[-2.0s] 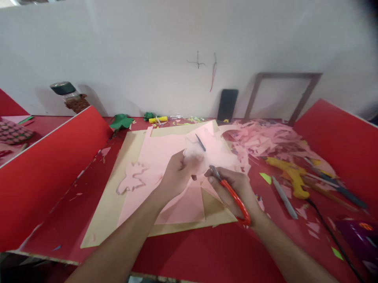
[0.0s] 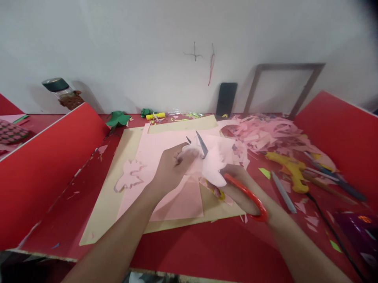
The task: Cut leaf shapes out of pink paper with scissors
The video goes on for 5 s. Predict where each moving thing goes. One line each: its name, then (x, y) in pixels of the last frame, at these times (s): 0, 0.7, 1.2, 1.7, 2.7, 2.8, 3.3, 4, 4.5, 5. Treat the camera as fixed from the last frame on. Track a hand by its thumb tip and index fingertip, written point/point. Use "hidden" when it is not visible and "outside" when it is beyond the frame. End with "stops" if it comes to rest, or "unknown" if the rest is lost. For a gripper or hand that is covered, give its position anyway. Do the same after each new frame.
scissors with red and yellow handles: (224, 175) (222, 173) (237, 163) (220, 172) (221, 175) (221, 174) (220, 172) (219, 174) stops
pink paper leaf cutout: (206, 160) (196, 155) (185, 144) (190, 147) (190, 151) (190, 151) (194, 159) (192, 168) stops
left hand: (198, 150)/(191, 162) (190, 143)/(178, 158) (179, 138)/(164, 153) (187, 139)/(175, 154) (188, 140)/(179, 147) (189, 141)/(180, 148) (196, 147)/(183, 157) (200, 158)/(187, 164) (198, 157)/(187, 164) (194, 148)/(185, 161)
right hand: (207, 183)/(220, 193) (210, 179)/(217, 187) (224, 168)/(218, 165) (213, 178)/(206, 173) (213, 180)/(206, 179) (213, 180)/(205, 177) (212, 180)/(207, 171) (210, 179)/(202, 178) (208, 180)/(202, 179) (206, 179)/(203, 179)

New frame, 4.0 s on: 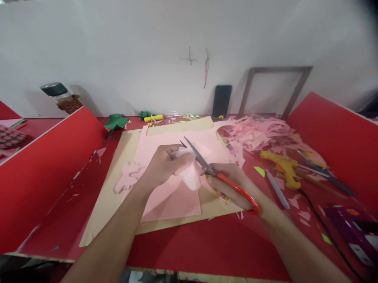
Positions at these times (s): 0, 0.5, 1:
left hand: (197, 157)/(184, 164) (194, 156)/(185, 163) (190, 148)/(183, 161)

